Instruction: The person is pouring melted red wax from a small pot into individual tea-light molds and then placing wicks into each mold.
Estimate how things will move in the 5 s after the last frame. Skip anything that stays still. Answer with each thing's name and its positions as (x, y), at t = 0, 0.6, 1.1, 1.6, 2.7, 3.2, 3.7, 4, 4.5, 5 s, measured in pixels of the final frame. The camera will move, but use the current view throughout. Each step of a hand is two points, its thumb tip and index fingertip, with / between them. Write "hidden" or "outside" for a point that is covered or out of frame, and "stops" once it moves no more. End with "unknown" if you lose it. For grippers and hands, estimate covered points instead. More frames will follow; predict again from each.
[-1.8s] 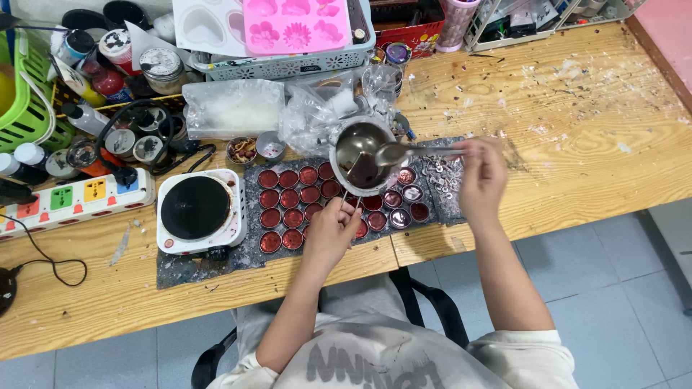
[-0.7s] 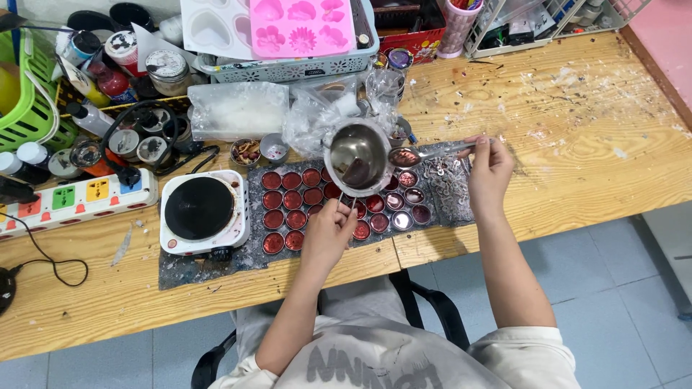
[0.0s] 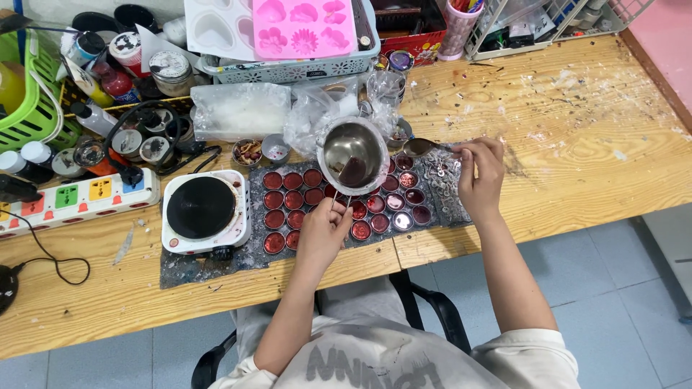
small steel melting pot: (353, 156) (371, 143) (394, 128) (404, 124) (402, 133) (411, 143) (419, 146) (420, 147) (407, 138) (411, 128)
metal spoon: (441, 148) (450, 139) (439, 132) (438, 135) (443, 141) (449, 154) (456, 161) (457, 163) (447, 155) (450, 150)
left hand: (353, 210)/(345, 216) (361, 198)/(352, 203) (376, 179)/(363, 177) (378, 174)/(368, 172) (374, 182)/(362, 177) (367, 191)/(366, 188) (368, 194)/(372, 188) (369, 193)/(372, 189) (376, 186)/(363, 182) (362, 173)/(365, 168)
right hand: (463, 148)/(454, 151) (503, 141)/(490, 140) (475, 138)/(464, 135) (464, 143)/(455, 140) (483, 150)/(473, 144) (478, 170)/(471, 163) (479, 177)/(473, 170) (482, 181)/(474, 174) (482, 175)/(472, 169) (475, 166)/(469, 158)

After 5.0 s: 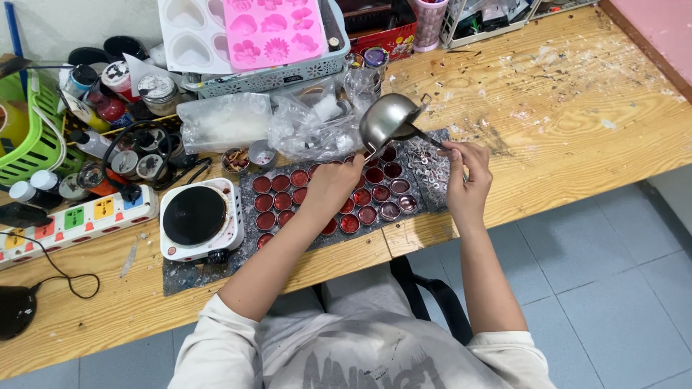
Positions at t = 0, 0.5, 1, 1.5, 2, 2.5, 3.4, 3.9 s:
small steel melting pot: (389, 122) (403, 122) (394, 120) (367, 120) (310, 126) (210, 177) (213, 187) (187, 202)
metal spoon: (426, 138) (433, 142) (429, 140) (421, 138) (376, 132) (285, 153) (247, 143) (224, 160)
left hand: (348, 171)/(350, 166) (356, 166)/(357, 166) (352, 168)/(352, 165) (353, 168)/(345, 169) (310, 185)/(306, 192) (222, 238)/(225, 245) (224, 242)/(227, 251) (199, 256)/(202, 266)
right hand: (451, 151)/(445, 144) (449, 153)/(441, 146) (450, 156)/(442, 147) (455, 154)/(447, 146) (426, 154)/(415, 143) (339, 167)/(327, 159) (295, 150)/(283, 147) (269, 159)/(260, 159)

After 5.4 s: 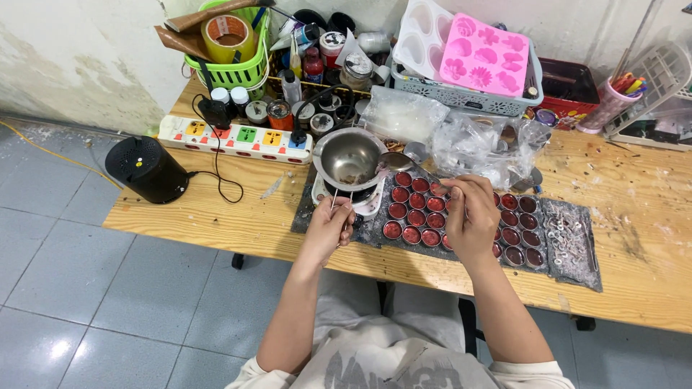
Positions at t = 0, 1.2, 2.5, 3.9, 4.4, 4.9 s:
metal spoon: (421, 171) (385, 155) (420, 122) (425, 160) (441, 158) (435, 175)
left hand: (349, 205)/(350, 207) (354, 209)/(350, 204) (336, 198)/(338, 198) (345, 200)/(345, 194) (336, 192)/(357, 195) (342, 195)/(362, 196)
right hand: (452, 185)/(444, 181) (403, 168)/(392, 158) (460, 122)/(450, 120) (463, 176)/(454, 170) (479, 174)/(470, 167) (473, 181)/(461, 178)

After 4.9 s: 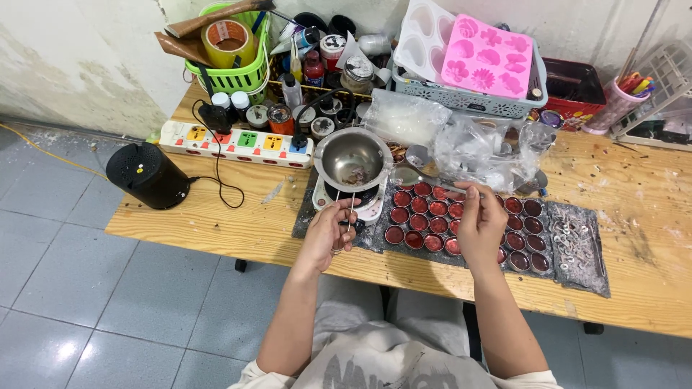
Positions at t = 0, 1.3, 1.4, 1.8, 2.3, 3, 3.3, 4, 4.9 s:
small steel melting pot: (353, 159) (348, 160) (347, 161) (346, 161) (349, 161) (355, 163) (361, 163) (366, 163) (360, 159)
metal spoon: (431, 182) (380, 155) (392, 135) (408, 150) (391, 155) (385, 162) (391, 158) (393, 167) (419, 125)
left hand: (337, 202)/(359, 203) (349, 204)/(371, 206) (350, 204)/(371, 206) (352, 205)/(372, 207) (353, 205)/(375, 207) (349, 210)/(369, 218) (351, 211)/(369, 219) (355, 211)/(371, 221) (338, 201)/(354, 214)
right hand: (470, 189)/(458, 185) (403, 152)/(394, 148) (419, 135)/(410, 132) (449, 147)/(440, 149) (425, 167)/(415, 161) (406, 175)/(396, 164) (420, 175)/(409, 164) (412, 182)/(405, 171) (461, 136)/(449, 133)

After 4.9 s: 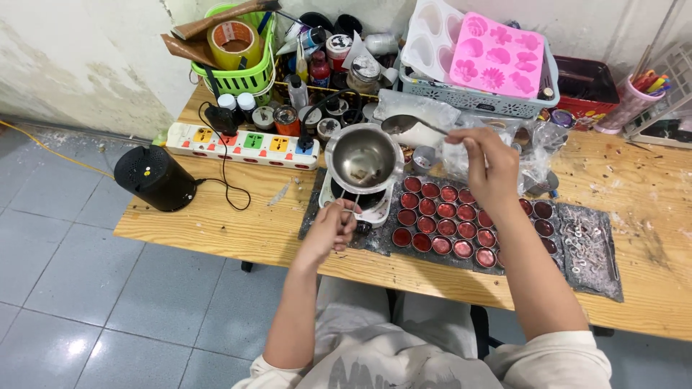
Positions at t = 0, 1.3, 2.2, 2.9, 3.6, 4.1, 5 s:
small steel melting pot: (364, 159) (365, 154) (366, 156) (368, 159) (380, 164) (382, 165) (393, 160)
metal spoon: (425, 125) (438, 137) (412, 161) (422, 166) (407, 175) (413, 182) (424, 187)
left hand: (343, 201)/(359, 214) (333, 189)/(346, 203) (347, 200)/(367, 207) (350, 203)/(368, 211) (361, 211)/(376, 221) (364, 214)/(378, 223) (366, 212)/(373, 219)
right hand: (468, 136)/(455, 133) (485, 140)/(471, 140) (451, 174)/(440, 168) (459, 196)/(446, 183) (436, 191)/(427, 182) (440, 205)/(428, 190) (455, 207)/(446, 199)

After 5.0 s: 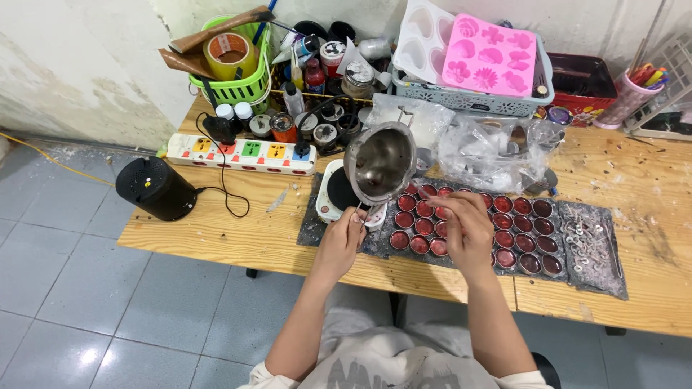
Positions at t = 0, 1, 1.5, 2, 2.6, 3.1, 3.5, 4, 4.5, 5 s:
small steel melting pot: (383, 162) (453, 175) (532, 189) (554, 182) (567, 167) (574, 169) (563, 164) (563, 163) (580, 190) (556, 171)
metal spoon: (412, 188) (483, 198) (581, 211) (615, 204) (615, 192) (608, 199) (603, 194) (606, 192) (611, 222) (598, 207)
left hand: (357, 215)/(365, 221) (413, 220)/(414, 227) (479, 226)/(478, 227) (502, 216)/(499, 217) (513, 199)/(506, 194) (516, 200)/(507, 196) (510, 194)/(502, 190) (507, 194)/(499, 191) (513, 211)/(504, 207) (510, 200)/(503, 205)
right hand: (444, 207)/(434, 199) (520, 219)/(512, 210) (620, 239)/(612, 231) (657, 242)/(648, 233) (635, 219)/(629, 211) (621, 217)/(615, 209) (620, 215)/(613, 207) (629, 223)/(622, 212) (621, 242)/(614, 233) (624, 240)/(617, 228)

